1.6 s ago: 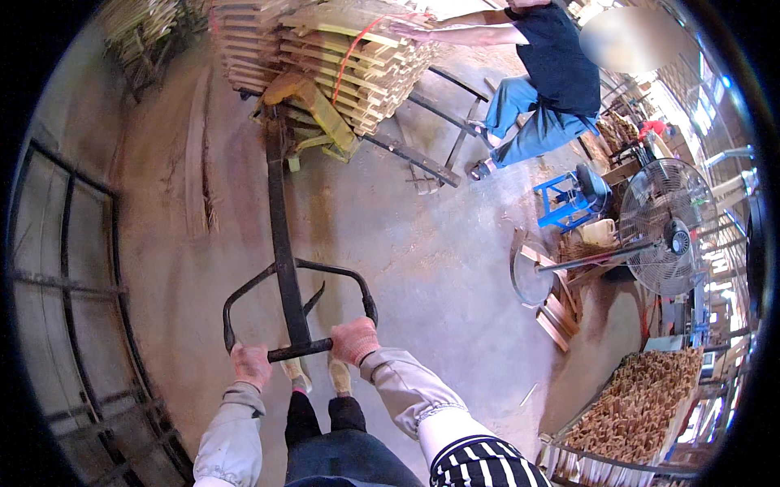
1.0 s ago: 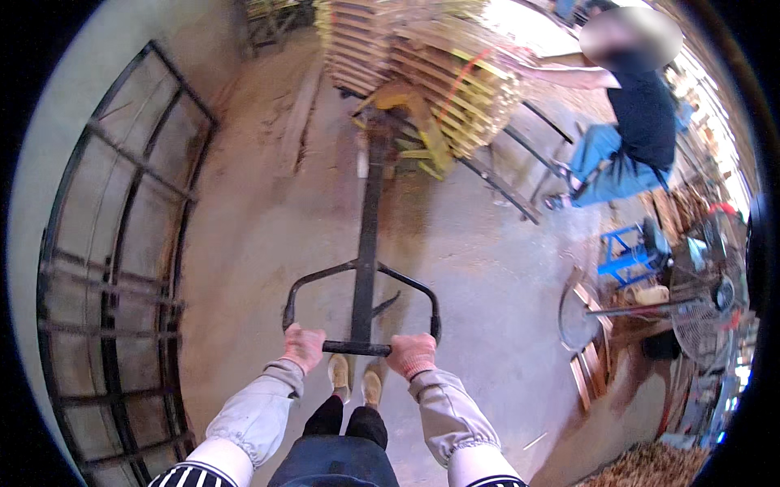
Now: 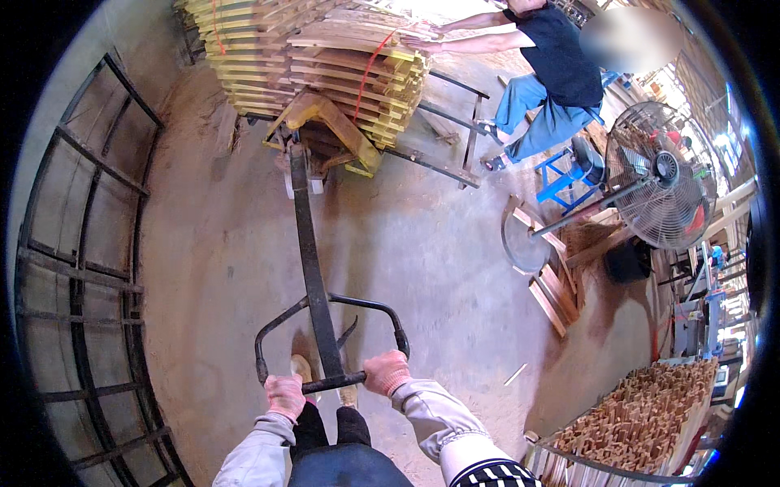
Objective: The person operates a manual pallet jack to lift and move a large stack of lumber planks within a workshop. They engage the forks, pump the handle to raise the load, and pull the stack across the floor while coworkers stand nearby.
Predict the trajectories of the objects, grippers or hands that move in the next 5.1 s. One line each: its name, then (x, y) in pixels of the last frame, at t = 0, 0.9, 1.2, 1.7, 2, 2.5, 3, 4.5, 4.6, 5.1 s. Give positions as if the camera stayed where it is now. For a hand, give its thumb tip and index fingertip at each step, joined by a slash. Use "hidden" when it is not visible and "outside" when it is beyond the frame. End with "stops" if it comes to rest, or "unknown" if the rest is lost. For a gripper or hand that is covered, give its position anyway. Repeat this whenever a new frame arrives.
yellow pallet jack with black handle: (306, 243) (327, 311) (332, 324) (336, 337) (342, 343) (338, 339) stops
strapped stack of lumber planks: (314, 55) (309, 103) (303, 104) stops
left hand: (294, 390)/(294, 389) (329, 447)/(327, 445) (345, 464)/(342, 461) (347, 468)/(343, 465) stops
right hand: (370, 375)/(374, 373) (405, 435)/(408, 432) (414, 446)/(416, 443) (413, 452)/(416, 449) stops

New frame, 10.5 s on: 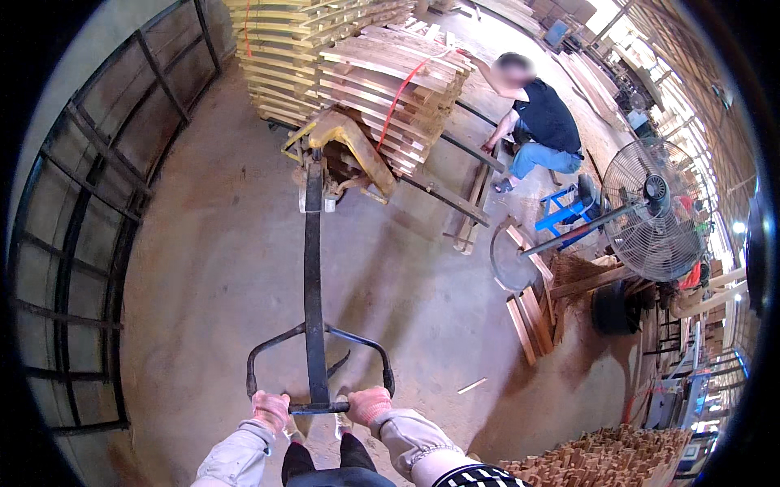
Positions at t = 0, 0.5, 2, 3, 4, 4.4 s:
left hand: (283, 414)/(280, 408) (293, 411)/(293, 408) (302, 410)/(302, 410) (302, 410)/(302, 408) (297, 413)/(297, 412) (297, 412)/(295, 411)
right hand: (352, 409)/(356, 406) (354, 405)/(366, 402) stops

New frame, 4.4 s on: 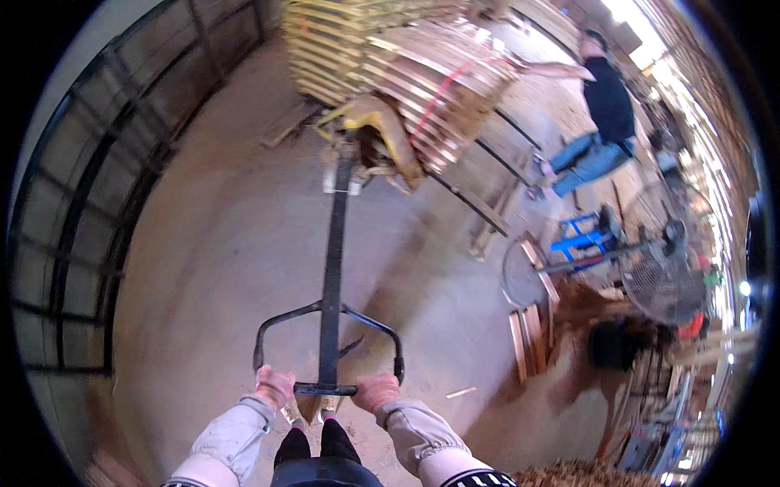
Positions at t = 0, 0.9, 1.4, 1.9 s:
left hand: (286, 389)/(284, 388) (292, 386)/(292, 382) (295, 387)/(292, 382) (273, 374)/(275, 371)
right hand: (356, 391)/(362, 390) (358, 392)/(368, 388) (357, 366)/(366, 349) (350, 320)/(367, 313)

